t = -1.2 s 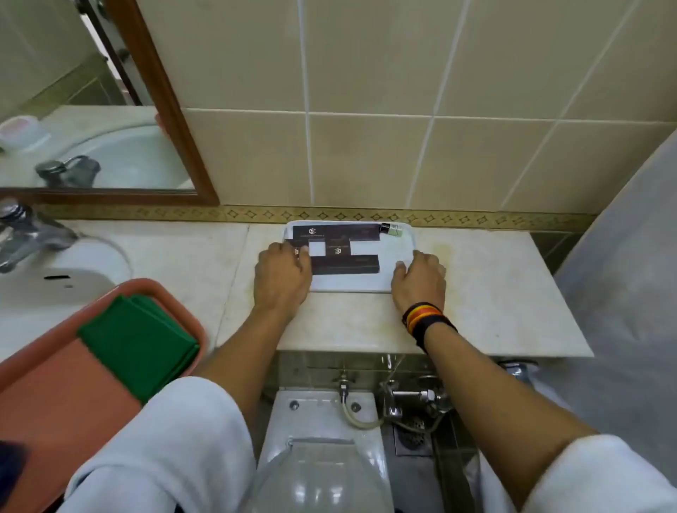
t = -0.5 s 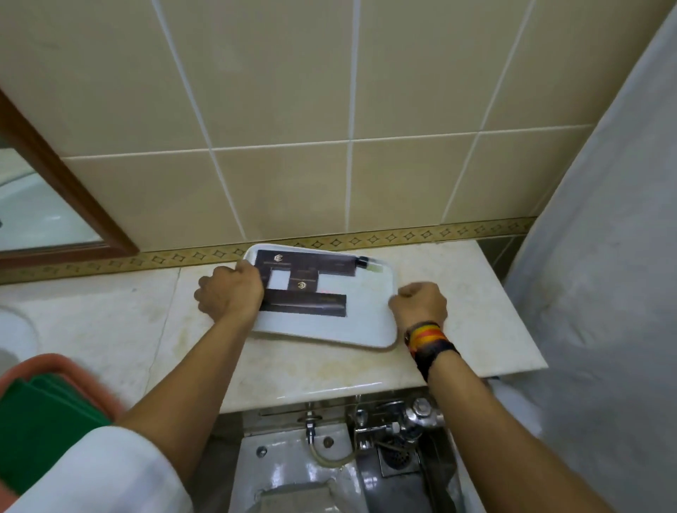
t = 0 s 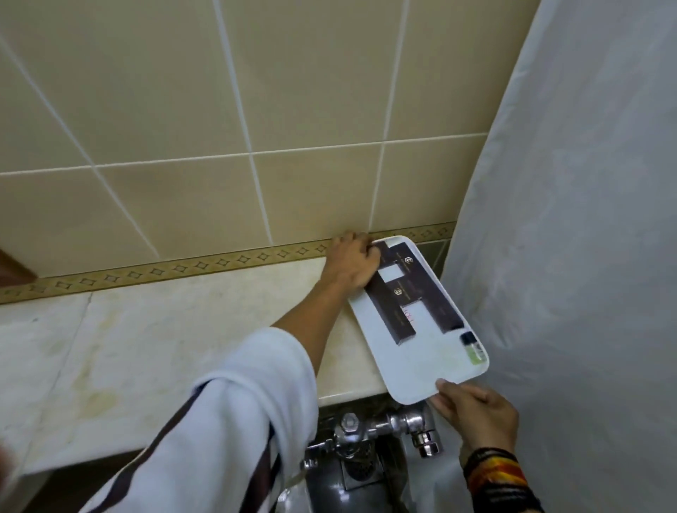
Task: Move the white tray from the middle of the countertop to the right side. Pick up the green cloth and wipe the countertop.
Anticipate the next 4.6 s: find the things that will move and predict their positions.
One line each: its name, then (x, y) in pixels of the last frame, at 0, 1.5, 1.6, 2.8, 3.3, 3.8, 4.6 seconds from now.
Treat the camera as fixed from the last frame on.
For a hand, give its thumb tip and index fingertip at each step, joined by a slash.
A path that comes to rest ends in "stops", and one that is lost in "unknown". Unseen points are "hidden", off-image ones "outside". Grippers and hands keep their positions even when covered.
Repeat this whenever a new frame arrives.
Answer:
white tray with toiletries: (417, 318) (387, 309) stops
folded green cloth: hidden outside outside (317, 373) (278, 304) (243, 309) (120, 375)
left hand: (371, 248)/(369, 244) outside outside (201, 364)/(200, 329) (199, 363)/(196, 326) (248, 294)/(229, 276) (123, 361)/(101, 346)
right hand: (435, 388)/(447, 392) outside outside (290, 383)/(312, 348) (248, 294)/(262, 268) (289, 296)/(298, 282) (284, 297)/(293, 285)

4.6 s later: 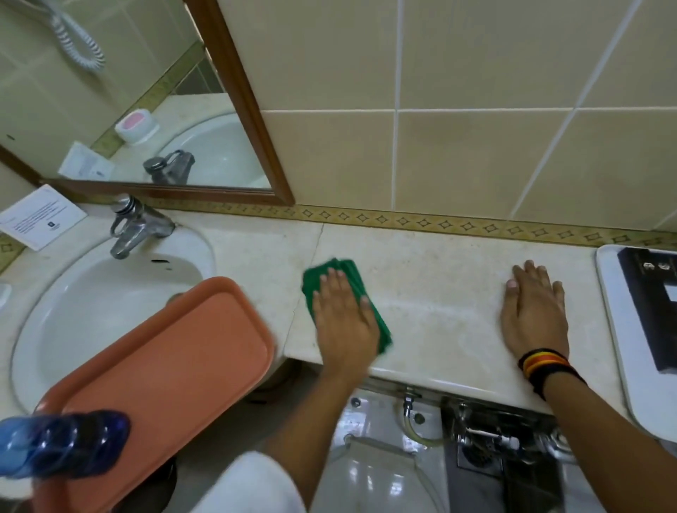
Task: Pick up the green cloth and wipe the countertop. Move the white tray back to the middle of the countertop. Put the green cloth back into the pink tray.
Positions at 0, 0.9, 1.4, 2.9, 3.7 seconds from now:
white tray with toiletries: (645, 333) outside outside (424, 278) (424, 278)
folded green cloth: (345, 306) (283, 259) (283, 259) (287, 260) (225, 339)
left hand: (360, 298)/(338, 277) (478, 259)/(468, 235) (670, 274)/(631, 280) (266, 230)/(254, 231) (183, 312)/(167, 294)
right hand: (517, 283)/(520, 270) outside outside (293, 272)/(304, 264) (229, 343)/(238, 332)

